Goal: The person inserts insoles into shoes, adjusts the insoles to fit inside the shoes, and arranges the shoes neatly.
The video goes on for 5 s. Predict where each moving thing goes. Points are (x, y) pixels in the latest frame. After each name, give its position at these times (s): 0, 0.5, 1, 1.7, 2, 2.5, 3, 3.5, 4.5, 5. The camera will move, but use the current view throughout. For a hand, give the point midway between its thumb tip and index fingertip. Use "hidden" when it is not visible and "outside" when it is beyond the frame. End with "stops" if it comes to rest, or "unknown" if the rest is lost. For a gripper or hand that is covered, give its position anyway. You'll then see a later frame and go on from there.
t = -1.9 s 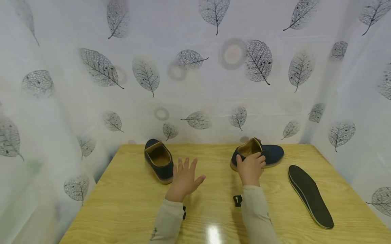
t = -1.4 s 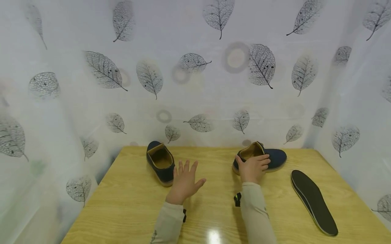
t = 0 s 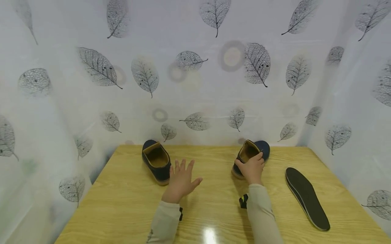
navy slip-on shoe: (251, 156) (250, 159) (247, 163) (241, 167) (240, 169) (238, 170) (235, 172) (233, 174) (231, 175) (231, 177)
right hand: (250, 156) (252, 161) (250, 164) (245, 169) (245, 171) (243, 173) stops

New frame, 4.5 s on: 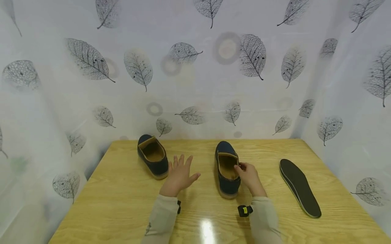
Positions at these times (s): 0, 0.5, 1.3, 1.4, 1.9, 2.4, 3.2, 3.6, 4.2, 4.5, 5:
navy slip-on shoe: (227, 168) (227, 170) (227, 175) stops
black insole: (300, 186) (300, 186) (300, 186) (300, 186) (300, 186) (300, 186) (300, 186) (300, 186) (303, 182) (304, 181) (298, 173)
left hand: (195, 165) (196, 166) (217, 169) stops
right hand: (238, 165) (236, 168) (236, 173) (236, 173) (236, 174) (238, 172) (288, 169) (300, 191) (305, 200) (305, 195) (297, 181)

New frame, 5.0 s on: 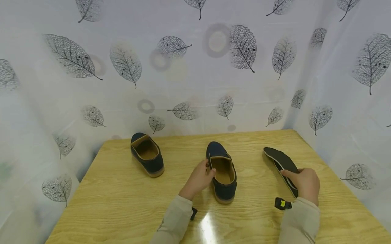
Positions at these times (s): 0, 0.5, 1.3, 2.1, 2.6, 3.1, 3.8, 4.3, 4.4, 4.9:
navy slip-on shoe: (222, 171) (230, 176) stops
black insole: (288, 168) (272, 151) (231, 148) (223, 147) (224, 149) (229, 155) (227, 158) (219, 166) stops
left hand: (211, 164) (211, 153) (208, 146) (207, 147) (200, 143) (212, 157) (206, 161) (209, 164) stops
right hand: (289, 172) (273, 156) (246, 157) (234, 151) (232, 152) (226, 154) (231, 159) (218, 164) (217, 165) (217, 169)

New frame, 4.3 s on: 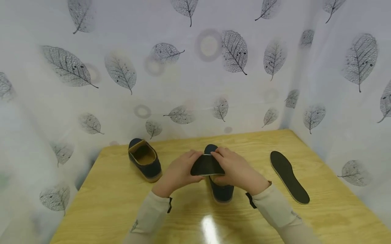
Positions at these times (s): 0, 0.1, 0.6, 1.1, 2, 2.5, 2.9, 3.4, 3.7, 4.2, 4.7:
navy slip-on shoe: (220, 182) (220, 182) (220, 182) (220, 182) (219, 172) (218, 171) (217, 171) (217, 169) stops
black insole: (207, 165) (207, 166) (208, 167) (226, 163) (239, 188) (230, 186) (226, 182) (222, 179) (220, 177) stops
left hand: (204, 166) (205, 167) (204, 168) (191, 147) (212, 160) (212, 160) (212, 159) (212, 157) (211, 156) (212, 154) (211, 152)
right hand: (213, 166) (212, 166) (212, 171) (226, 164) (239, 185) (232, 188) (229, 184) (225, 180) (221, 176) (218, 175) (224, 201)

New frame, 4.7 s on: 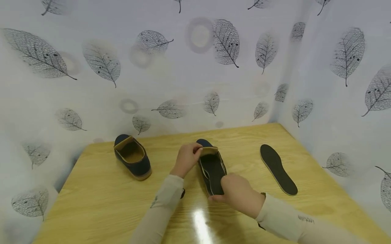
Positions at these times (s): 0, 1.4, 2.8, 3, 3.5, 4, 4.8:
black insole: (214, 172) (210, 165) (211, 172) (211, 172) (211, 175) (210, 173) (212, 167)
right hand: (217, 199) (218, 175) (212, 164) (213, 165) (206, 167) (208, 165) (212, 157)

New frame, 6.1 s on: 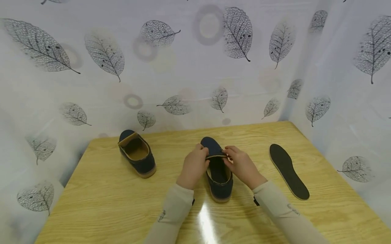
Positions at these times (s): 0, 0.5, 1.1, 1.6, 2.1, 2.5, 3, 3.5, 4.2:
left hand: (208, 159) (204, 160) (210, 154) (209, 154) (205, 153) (181, 144) (123, 141) (126, 154) (129, 156)
right hand: (223, 155) (223, 158) (223, 154) (227, 155) (229, 151) (212, 145) (209, 148) stops

